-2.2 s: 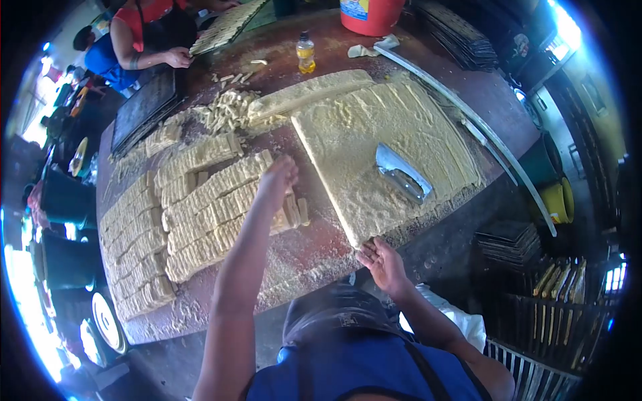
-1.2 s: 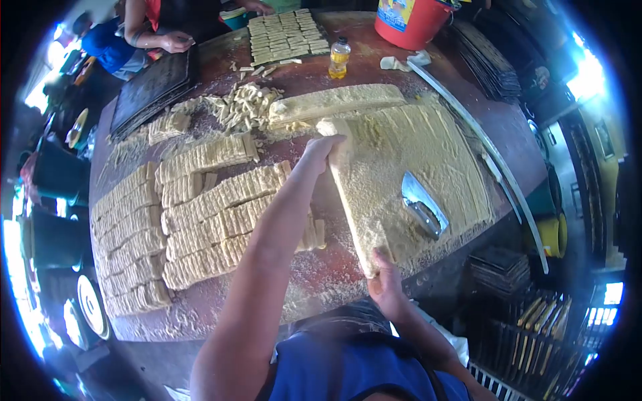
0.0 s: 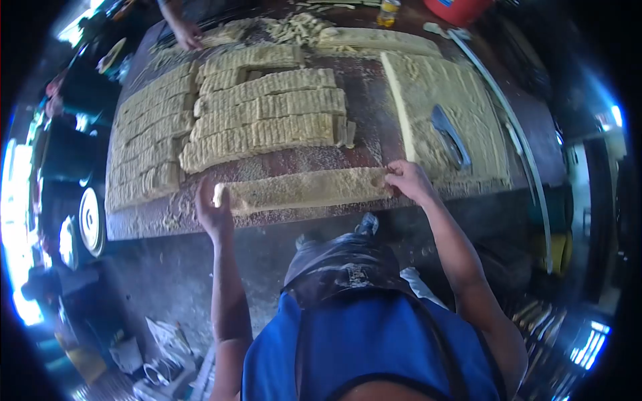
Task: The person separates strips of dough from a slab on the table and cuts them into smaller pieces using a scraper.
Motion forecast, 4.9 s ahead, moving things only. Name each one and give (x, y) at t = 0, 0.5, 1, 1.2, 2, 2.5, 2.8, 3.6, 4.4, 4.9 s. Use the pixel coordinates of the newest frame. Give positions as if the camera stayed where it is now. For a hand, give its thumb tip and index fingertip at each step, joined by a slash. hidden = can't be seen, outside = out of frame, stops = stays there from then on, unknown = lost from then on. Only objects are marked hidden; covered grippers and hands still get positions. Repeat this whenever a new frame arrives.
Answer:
metal dough scraper: (450, 136) (450, 136) (450, 136) (444, 124) (394, 175) (423, 159) (447, 165) (395, 167) (380, 166) (369, 173)
left hand: (217, 189)/(194, 183) (352, 203)/(363, 163) (378, 194)/(379, 153) (377, 194)/(377, 159) (378, 175)/(377, 169) (386, 166)/(378, 160) (390, 174)/(382, 165) (375, 122)/(370, 117) (362, 175)/(368, 167) (358, 173)/(362, 166)
right hand: (385, 178)/(387, 169) (384, 176)/(386, 166) (426, 145)/(432, 128) (440, 148)/(446, 127) (394, 193)/(404, 185) (424, 162)/(429, 163) (450, 173)/(454, 167) (399, 180)/(408, 173) (380, 182)/(387, 175) (370, 186)/(378, 179)

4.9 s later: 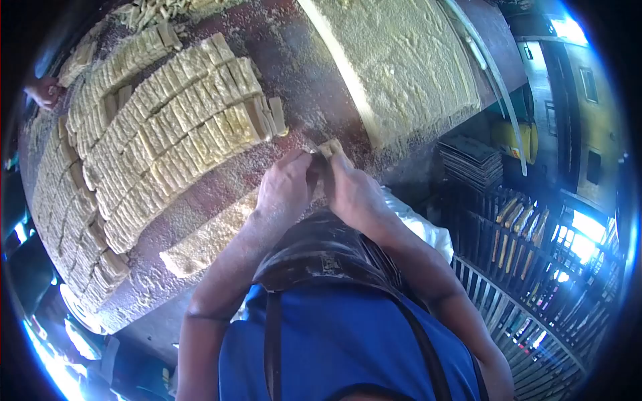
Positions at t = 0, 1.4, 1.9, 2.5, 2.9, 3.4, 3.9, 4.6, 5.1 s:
metal dough scraper: (323, 168) (306, 192) (302, 192) (283, 192) (287, 203) (282, 214) (269, 219) (252, 205) (249, 217)
left hand: (309, 176)/(311, 164) (290, 190)/(288, 176) (282, 194)/(283, 181) (277, 197)/(277, 185) (271, 199)/(272, 184) (263, 204)/(263, 195) (256, 213)/(254, 198) (247, 219)/(246, 202) (242, 223)/(240, 211)
right hand: (330, 187)/(337, 173) (318, 220)/(330, 204) (306, 206)/(313, 177) (294, 202)/(300, 189) (297, 230)/(307, 213) (294, 241)/(303, 224) (284, 243)/(295, 225) (264, 222)/(275, 207) (261, 241)/(270, 222)

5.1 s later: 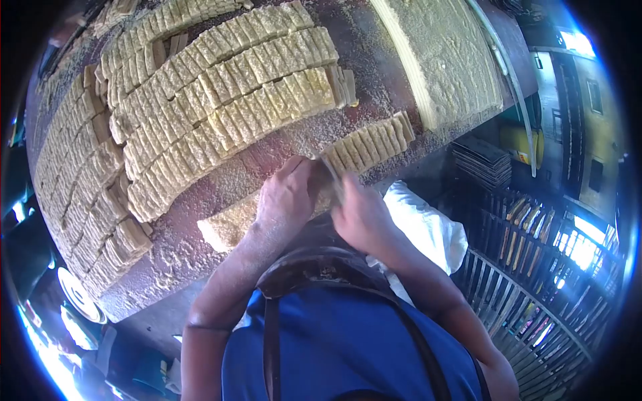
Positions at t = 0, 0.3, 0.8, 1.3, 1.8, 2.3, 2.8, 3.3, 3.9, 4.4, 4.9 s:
long dough strip: (311, 175) (310, 184) (304, 182) (305, 181) (301, 179) (296, 180) (294, 183) (288, 192) (296, 186) (287, 190) (283, 194)
metal dough scraper: (331, 175) (333, 180) (323, 173) (311, 182) (294, 188) (290, 190) (280, 193) (286, 221) (275, 198) (263, 211) (264, 235)
left hand: (313, 185)/(314, 172) (307, 188)/(303, 174) (299, 191)/(298, 175) (298, 197)/(295, 181) (281, 198)/(283, 187) (274, 205)/(277, 195) (269, 209)/(271, 196) (262, 213)/(262, 200) (256, 225)/(258, 201) (255, 225)/(254, 202) (242, 224)/(244, 207)
right hand: (335, 204)/(344, 186) (338, 213)/(351, 191) (329, 205)/(340, 186) (317, 200)/(327, 184) (299, 204)/(310, 188) (291, 215)/(303, 198) (286, 225)/(298, 207) (288, 254)/(302, 232) (280, 229)/(291, 207) (266, 226)/(275, 208) (267, 264)/(282, 254)

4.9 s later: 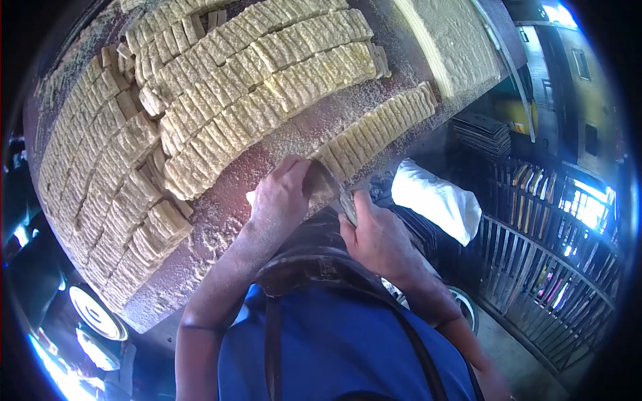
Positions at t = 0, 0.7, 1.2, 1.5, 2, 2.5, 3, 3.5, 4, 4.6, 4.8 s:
metal dough scraper: (336, 188) (317, 182) (320, 201) (308, 187) (291, 189) (300, 208) (287, 209) (274, 189) (282, 190) (268, 185) (275, 199)
left hand: (306, 184)/(308, 166) (297, 188)/(300, 173) (289, 194)/(294, 178) (287, 196)/(291, 178) (281, 199)/(282, 181) (273, 200)/(276, 183) (265, 206)/(265, 184) (263, 207)/(266, 191) (264, 205)/(264, 186) (261, 205)/(259, 191) (256, 209)/(257, 192)
right hand: (342, 217)/(355, 205) (319, 210)/(332, 197) (324, 231)/(340, 217) (310, 204)/(323, 188) (293, 205)/(306, 191) (299, 236)/(316, 219) (290, 238)/(308, 222) (277, 217)/(290, 201) (287, 218)/(299, 196) (269, 211)/(283, 196) (277, 232)/(293, 218)

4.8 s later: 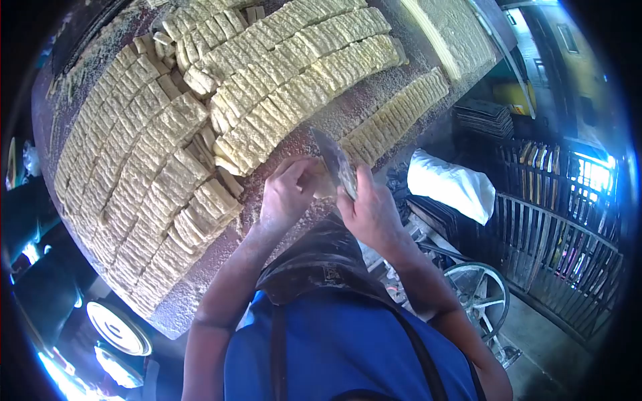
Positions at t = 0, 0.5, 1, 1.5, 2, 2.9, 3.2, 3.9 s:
metal dough scraper: (335, 163) (314, 170) (326, 187) (347, 166) (324, 187) (421, 186) (446, 138) (446, 91)
left hand: (313, 179)/(313, 162) (306, 181)/(304, 165) (300, 183)/(299, 169) (299, 186)/(299, 172) (297, 186)/(294, 175) (277, 191)/(276, 183) (299, 81)/(295, 77) (317, 181)/(301, 163)
right hand: (339, 194)/(353, 179) (316, 193)/(328, 179) (327, 216)/(342, 203) (348, 198)/(362, 179) (333, 216)/(345, 198) (425, 192)/(425, 188) (453, 144)/(454, 142) (455, 95)/(456, 93)

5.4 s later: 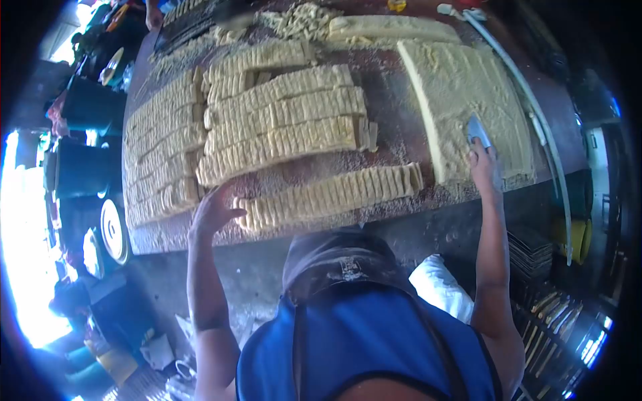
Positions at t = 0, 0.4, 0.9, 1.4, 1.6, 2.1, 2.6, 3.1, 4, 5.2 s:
long dough strip: (331, 195) (323, 198) (245, 212) (178, 223) (179, 224) (185, 222) stops
metal dough scraper: (478, 137) (484, 150) stops
long dough strip: (434, 108) (434, 108) (434, 108) (434, 108) (434, 108) (434, 108) (434, 108) (436, 110) (374, 185) (360, 199)
left hand: (245, 214)/(233, 182) (271, 232)/(256, 191) (205, 242)/(193, 212) (156, 246)/(142, 225) (160, 247)/(143, 223) (274, 212)/(271, 188) (417, 114)/(412, 98) (422, 55)/(415, 60) (295, 187)/(283, 182) (378, 211)/(379, 168)
right hand: (470, 157)/(479, 141) (380, 206)/(386, 163) (289, 221)/(284, 184) (206, 234)/(197, 200) (213, 224)/(213, 193) (427, 179)/(437, 167) (456, 183)/(451, 180) (451, 164)/(450, 164) (434, 168)/(423, 163) (426, 198)/(420, 165)

